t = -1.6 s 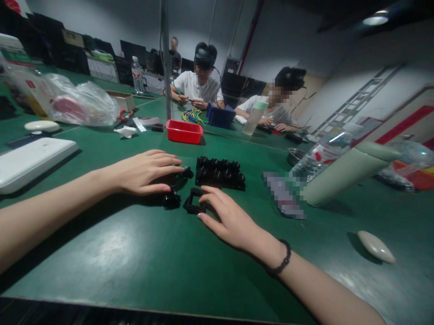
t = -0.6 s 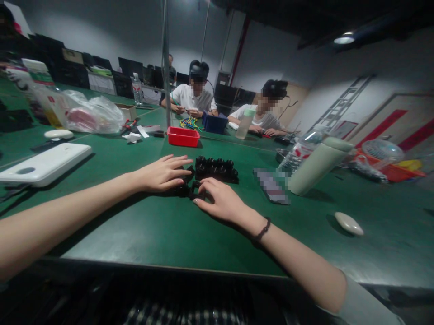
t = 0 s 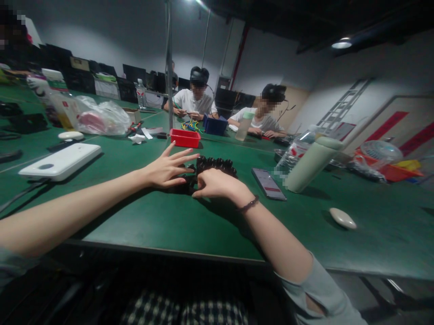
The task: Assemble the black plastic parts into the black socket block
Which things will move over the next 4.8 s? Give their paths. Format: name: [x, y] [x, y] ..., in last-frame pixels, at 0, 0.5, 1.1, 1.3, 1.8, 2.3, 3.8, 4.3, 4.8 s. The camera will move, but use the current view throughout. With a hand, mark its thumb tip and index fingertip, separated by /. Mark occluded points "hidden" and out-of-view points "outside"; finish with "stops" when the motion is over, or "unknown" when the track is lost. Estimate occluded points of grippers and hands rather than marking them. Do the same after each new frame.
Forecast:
left hand: [185, 180]/[194, 174] [187, 181]/[194, 172] [185, 190]/[190, 178] [185, 190]/[187, 180] [184, 191]/[186, 180] [186, 193]/[182, 180] [187, 190]/[191, 176] [186, 188]/[193, 176] [187, 187]/[195, 176]
right hand: [194, 196]/[201, 193] [198, 198]/[202, 191] [200, 199]/[202, 191] [200, 200]/[203, 191] [207, 202]/[201, 182] [200, 200]/[195, 181] [194, 192]/[193, 177] stops

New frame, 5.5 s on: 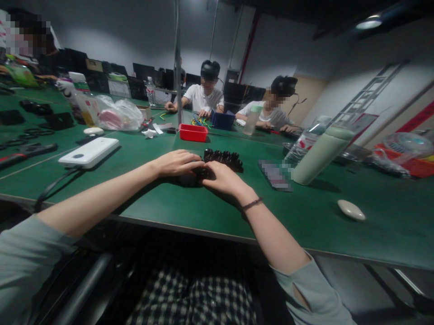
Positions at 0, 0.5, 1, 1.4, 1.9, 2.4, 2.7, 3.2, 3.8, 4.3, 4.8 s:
left hand: [196, 172]/[204, 164] [194, 171]/[204, 164] [195, 173]/[203, 164] [196, 174]/[197, 159] [195, 173]/[195, 160] [196, 174]/[196, 162] stops

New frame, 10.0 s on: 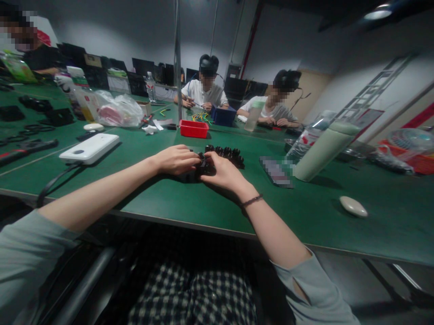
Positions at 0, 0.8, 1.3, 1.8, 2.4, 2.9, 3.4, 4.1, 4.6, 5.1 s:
left hand: [195, 168]/[200, 165] [195, 168]/[199, 162] [195, 167]/[197, 162] [195, 167]/[195, 162] [195, 168]/[193, 163] [194, 166]/[190, 164] [195, 166]/[192, 164] [194, 168]/[195, 158] [196, 172]/[199, 157] [195, 169]/[198, 157]

